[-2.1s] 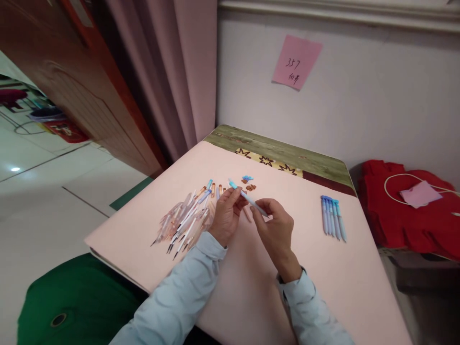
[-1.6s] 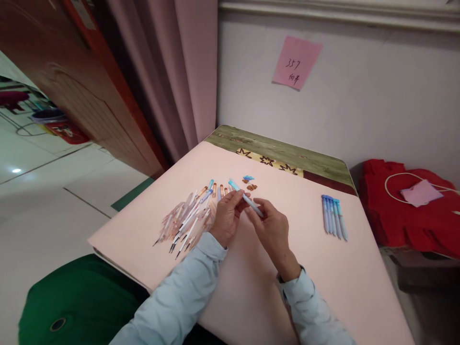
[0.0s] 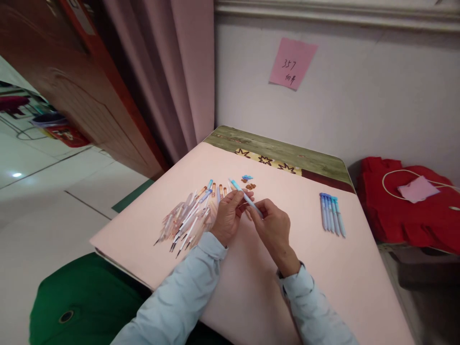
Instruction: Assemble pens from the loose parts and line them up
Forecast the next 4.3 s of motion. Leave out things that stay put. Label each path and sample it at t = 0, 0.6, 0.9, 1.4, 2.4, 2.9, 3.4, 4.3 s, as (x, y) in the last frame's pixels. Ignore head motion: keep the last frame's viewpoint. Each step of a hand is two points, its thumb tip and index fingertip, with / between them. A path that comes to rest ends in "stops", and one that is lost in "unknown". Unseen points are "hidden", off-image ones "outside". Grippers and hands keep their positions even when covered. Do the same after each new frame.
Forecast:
light blue pen: (246, 197) (237, 200) (238, 200) (240, 200) (271, 189) (270, 188) (270, 189) (249, 206)
small blue pen button cap: (249, 177) (249, 177) (249, 177) (249, 177) hidden hidden (252, 175) (226, 196)
left hand: (244, 193)/(247, 193) (239, 198)/(242, 203) (241, 200)/(244, 204) (243, 202)/(243, 206) (247, 181)/(250, 184) (248, 175)/(249, 174) (256, 176)/(252, 174) (230, 198)/(227, 191)
right hand: (250, 207)/(254, 210) (240, 212)/(239, 222) (240, 214)/(242, 219) (240, 215)/(240, 223) (270, 197)/(266, 202) (270, 197)/(265, 201) (270, 197)/(267, 197) (256, 213)/(254, 212)

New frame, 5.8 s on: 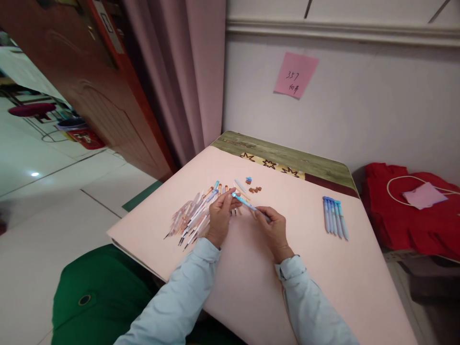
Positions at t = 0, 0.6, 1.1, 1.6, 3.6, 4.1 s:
light blue pen: (247, 204) (243, 206) (242, 205) (313, 188) (344, 219) (344, 219)
small blue pen button cap: (234, 195) (233, 193) (231, 192) (311, 172) hidden hidden
left hand: (232, 195)/(235, 190) (231, 195)/(232, 188) (225, 193)/(226, 186) (265, 232)/(266, 215) (228, 251)/(234, 248) (228, 254)/(234, 252)
right hand: (257, 212)/(254, 210) (249, 216)/(250, 215) (249, 215)/(249, 214) (318, 203)/(317, 202) unknown

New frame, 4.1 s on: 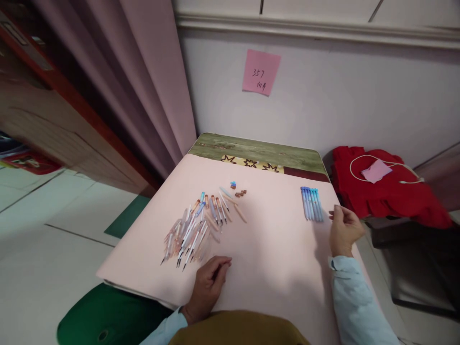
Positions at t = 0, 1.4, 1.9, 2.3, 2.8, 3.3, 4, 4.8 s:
pale blue lower pen barrel: (227, 195) hidden (225, 183) (230, 215) (231, 218) (252, 202) (244, 207) (246, 208)
blue-topped upper pen barrel: (202, 198) (202, 198) (202, 198) (202, 198) (202, 198) (202, 198) (203, 195) (240, 247)
left hand: (227, 267)/(231, 264) (227, 193)/(231, 193) (222, 186)/(225, 184) (228, 219)/(229, 214) (234, 218)/(229, 217) (190, 199)/(188, 199) (208, 195)/(200, 194) (241, 250)/(243, 250)
right hand: (334, 207)/(331, 207) (258, 205)/(255, 206) (259, 204)/(256, 205) (241, 217)/(241, 206) (237, 220)/(235, 217) (256, 207)/(254, 205) (253, 209)/(252, 208) (258, 205)/(255, 206)

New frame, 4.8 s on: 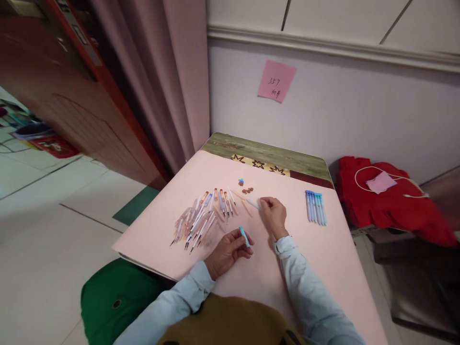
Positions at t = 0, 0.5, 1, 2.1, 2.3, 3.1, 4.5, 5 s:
pale blue lower pen barrel: (252, 202) (248, 202) hidden hidden (254, 204) (250, 215) (250, 210) (265, 204)
blue-topped upper pen barrel: (244, 237) (240, 240) (237, 241) (213, 221) (220, 225) (209, 203) (230, 217) (238, 238)
white pen refill: (234, 196) (234, 196) (234, 196) (233, 193) (234, 225) (227, 200) (246, 201) (268, 197)
left hand: (246, 237)/(248, 239) (242, 243)/(244, 241) (238, 245)/(241, 241) (227, 221)/(225, 218) (236, 223)/(233, 226) (226, 196)/(224, 201) (238, 221)/(236, 218) (241, 243)/(242, 241)
right hand: (264, 201)/(261, 202) (258, 199)/(256, 200) (238, 201)/(238, 204) (239, 202)/(239, 204) (238, 229)/(237, 232) (257, 221)/(256, 220) (253, 217)/(250, 216) (265, 209)/(262, 213)

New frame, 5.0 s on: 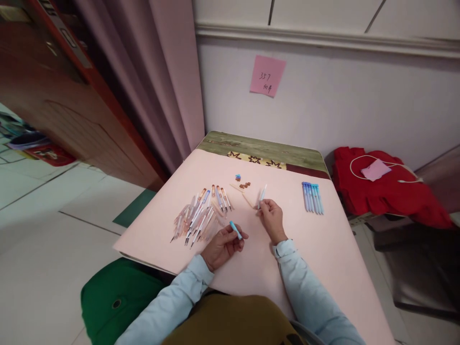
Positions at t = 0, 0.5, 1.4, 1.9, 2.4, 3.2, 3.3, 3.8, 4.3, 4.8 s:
pale blue lower pen barrel: (262, 196) (261, 198) (252, 198) (252, 199) (255, 204) stops
blue-topped upper pen barrel: (236, 230) (239, 232) (240, 232) (245, 239) (248, 259) (208, 220) (205, 219) (235, 241) stops
white pen refill: (264, 190) (262, 192) (249, 193) (248, 195) hidden hidden hidden hidden hidden hidden
left hand: (239, 235)/(240, 233) (242, 235)/(242, 235) (242, 236)/(245, 233) (245, 245)/(249, 227) (246, 266)/(258, 247) (209, 227)/(210, 209) (207, 226)/(208, 209) (233, 246)/(240, 228) stops
right hand: (261, 202)/(259, 206) (263, 205)/(261, 207) (259, 205)/(257, 205) (259, 204)/(258, 204) (229, 220)/(225, 217) (230, 218)/(227, 214) (229, 219)/(226, 213) (230, 219)/(228, 218) (227, 221)/(228, 222) (233, 213)/(231, 211)

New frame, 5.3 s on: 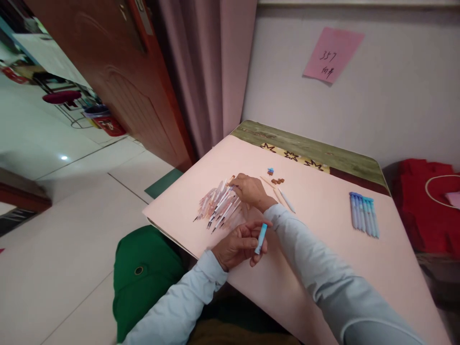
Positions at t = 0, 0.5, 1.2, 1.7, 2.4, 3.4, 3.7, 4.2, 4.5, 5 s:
pale blue lower pen barrel: (287, 202) (287, 202) (287, 202) (287, 202) (287, 202) (287, 202) (287, 202) (285, 196) (285, 197) (287, 190)
blue-topped upper pen barrel: (261, 239) (261, 238) (263, 238) (263, 239) (264, 181) (273, 177) (260, 171) (277, 179) (276, 179) (263, 175)
left hand: (259, 243)/(271, 226) (259, 243)/(273, 225) (261, 242)/(273, 225) (261, 244)/(273, 227) (264, 181)/(265, 176) (271, 178)/(271, 177) (256, 173)/(260, 170) (281, 181)/(280, 177) (278, 180)/(276, 175) (259, 175)/(264, 172)
right hand: (235, 187)/(230, 186) (238, 186)/(238, 189) (237, 189)/(238, 192) (234, 190)/(235, 192) (304, 177)/(302, 174) (291, 179)/(284, 175) (308, 178)/(303, 178) (289, 203)/(295, 204) (291, 206)/(296, 207) (292, 198)/(294, 197)

